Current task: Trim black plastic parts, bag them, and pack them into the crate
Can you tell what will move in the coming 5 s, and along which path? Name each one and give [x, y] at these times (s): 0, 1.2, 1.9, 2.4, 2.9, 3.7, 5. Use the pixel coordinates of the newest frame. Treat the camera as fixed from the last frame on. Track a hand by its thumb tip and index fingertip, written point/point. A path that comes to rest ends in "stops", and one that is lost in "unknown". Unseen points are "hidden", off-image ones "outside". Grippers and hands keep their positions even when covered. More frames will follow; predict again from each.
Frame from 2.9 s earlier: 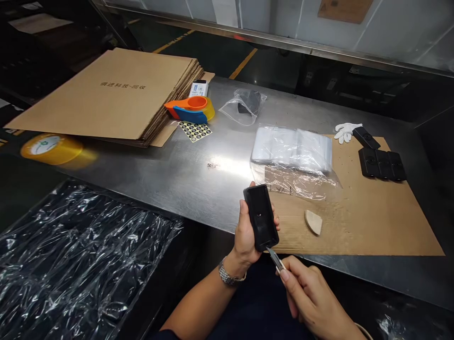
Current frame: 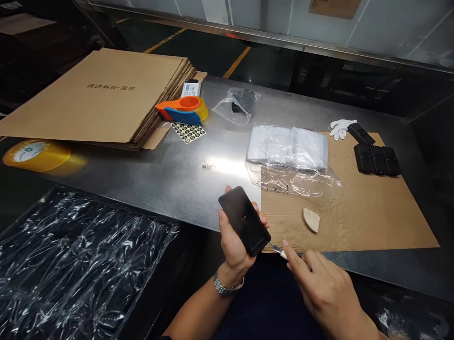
black plastic housing: [244, 221] [253, 221] [252, 220] [277, 232] [283, 237] [281, 263] [280, 253]
white utility knife: [291, 260] [297, 258] [294, 296] [290, 254] [286, 263] [318, 229] [309, 239]
left hand: [222, 207]/[232, 186] [236, 203]/[245, 188] [235, 203]/[249, 187] [273, 213]/[284, 228] [279, 220]/[288, 238] [283, 230]/[297, 250] [277, 226]/[292, 239]
right hand: [293, 267]/[283, 243] [301, 262]/[288, 247] [283, 271]/[275, 289] [273, 262]/[287, 265] [275, 265]/[282, 270] [299, 222]/[299, 231] [289, 237]/[294, 236]

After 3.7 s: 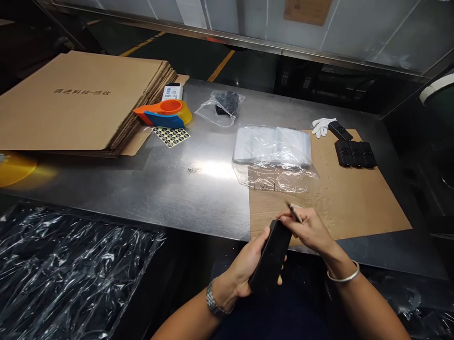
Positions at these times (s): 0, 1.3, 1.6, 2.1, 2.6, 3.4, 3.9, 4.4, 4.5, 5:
black plastic housing: [270, 258] [269, 248] [267, 249] [270, 246] [268, 245] [272, 212] [275, 212] stops
white utility knife: [299, 220] [294, 232] [301, 226] [292, 227] [318, 216] [335, 214] stops
left hand: [269, 225]/[283, 243] [263, 222]/[278, 233] [261, 223]/[280, 237] [263, 226]/[273, 221] [256, 221]/[278, 230] [273, 205]/[269, 196] [273, 196]/[269, 181] [287, 161]/[289, 162] stops
right hand: [283, 216]/[283, 225] [275, 231]/[281, 230] [285, 216]/[281, 220] [277, 220]/[278, 226] [307, 208]/[306, 208] [299, 196]/[293, 189] [290, 164]/[288, 166] [289, 165]/[291, 168] [286, 165]/[289, 165] [290, 166]/[289, 163]

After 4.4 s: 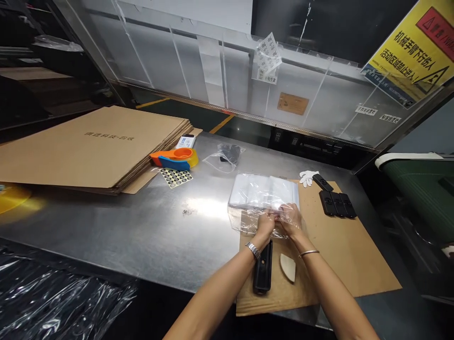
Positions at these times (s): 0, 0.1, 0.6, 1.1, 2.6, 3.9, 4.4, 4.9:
small clear plastic bag: hidden hidden hidden [278, 203] [278, 222] [282, 228] [270, 231] [251, 240]
left hand: [277, 208]/[279, 209] [277, 209]/[279, 209] [278, 209]/[280, 208] [277, 206]/[279, 206] [272, 231]/[273, 232] [279, 235]/[276, 242] [264, 250]/[266, 238] [237, 250]/[241, 246]
right hand: [279, 211]/[281, 214] [277, 211]/[279, 211] [280, 213]/[279, 209] [281, 214]/[278, 212] [287, 232]/[286, 236] [276, 245]/[281, 251] [271, 249]/[271, 253] [275, 275]/[277, 281]

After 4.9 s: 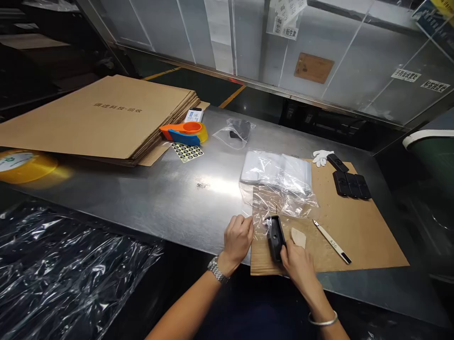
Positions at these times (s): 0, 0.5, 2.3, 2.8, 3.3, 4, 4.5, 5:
black plastic housing: [276, 239] [279, 256] outside hidden hidden hidden hidden hidden
beige wedge-shaped pad: [299, 238] [299, 238] [299, 238] [299, 238] [299, 238] [304, 246] [273, 266] [282, 242]
small clear plastic bag: [264, 214] [265, 219] outside hidden hidden hidden hidden hidden
black plastic housing: hidden hidden outside outside [429, 175] [267, 247] [273, 255] [266, 251]
left hand: [251, 222]/[254, 219] [260, 232]/[264, 230] [352, 328]/[366, 329] unknown
right hand: [286, 246]/[287, 251] [287, 260]/[291, 277] outside outside [421, 186]/[435, 180] [304, 252]/[304, 234] [288, 273]/[282, 249] [286, 251]/[279, 234]

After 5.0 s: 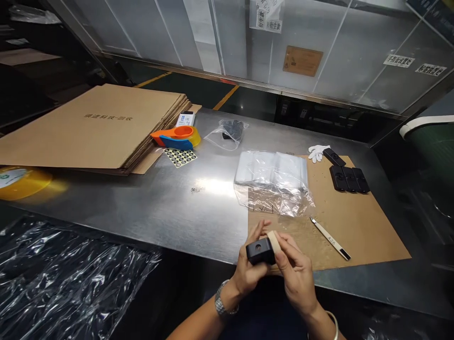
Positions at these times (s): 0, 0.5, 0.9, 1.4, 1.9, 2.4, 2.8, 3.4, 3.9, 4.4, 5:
white utility knife: [330, 238] [330, 238] [330, 238] [330, 238] [330, 238] [330, 238] [330, 238] [330, 238] [329, 237] [291, 276] [269, 295]
beige wedge-shaped pad: [275, 244] [287, 246] [271, 237] [263, 275] [289, 245] [298, 239] stops
black plastic housing: [260, 252] [258, 258] [262, 270] [254, 255] [253, 245] [269, 271] [268, 280] [268, 279] [251, 251] [245, 236] [241, 236]
left hand: [267, 266]/[267, 223] [248, 226]/[276, 237] [254, 239]/[281, 248] [253, 228]/[266, 246] [252, 227]/[257, 230] [278, 274]/[281, 260] [275, 282]/[279, 272] [276, 283]/[280, 268] [244, 228]/[264, 242] [229, 219]/[253, 225] [223, 220]/[251, 226]
right hand: [278, 253]/[271, 235] [290, 258]/[284, 240] [275, 246]/[263, 233] [267, 288]/[259, 269] [287, 250]/[286, 237] [280, 258]/[275, 247] [281, 264]/[280, 264] [282, 264]/[278, 258] [317, 234]/[319, 230] [287, 270]/[287, 288] [261, 290]/[264, 313]

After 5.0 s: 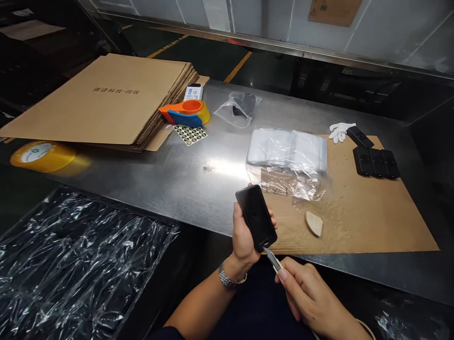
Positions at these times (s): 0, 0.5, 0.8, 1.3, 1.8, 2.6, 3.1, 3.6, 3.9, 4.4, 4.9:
white utility knife: [285, 276] [286, 278] [285, 285] [280, 276] [280, 277] [298, 261] [299, 262] [299, 264] [301, 265] [301, 262] [301, 277]
black plastic housing: [256, 217] [254, 217] [252, 218] [237, 222] [237, 225] [251, 219] [253, 220] [252, 221] [254, 222] stops
left hand: [237, 200]/[268, 208] [235, 203]/[252, 186] [232, 205]/[251, 189] [209, 222]/[221, 191] [209, 228]/[216, 194] [232, 202]/[261, 206] [231, 202]/[261, 207] [232, 204]/[261, 206] [235, 204]/[265, 210] [240, 201]/[269, 212] [240, 206]/[265, 202]
right hand: [278, 271]/[280, 292] [275, 273]/[283, 293] [275, 273]/[275, 294] [281, 277]/[275, 253] [284, 275]/[277, 254] [295, 264]/[286, 240] [296, 264]/[289, 243] [297, 265]/[289, 245] [297, 265]/[290, 245] [299, 263]/[291, 252] [285, 262]/[283, 285]

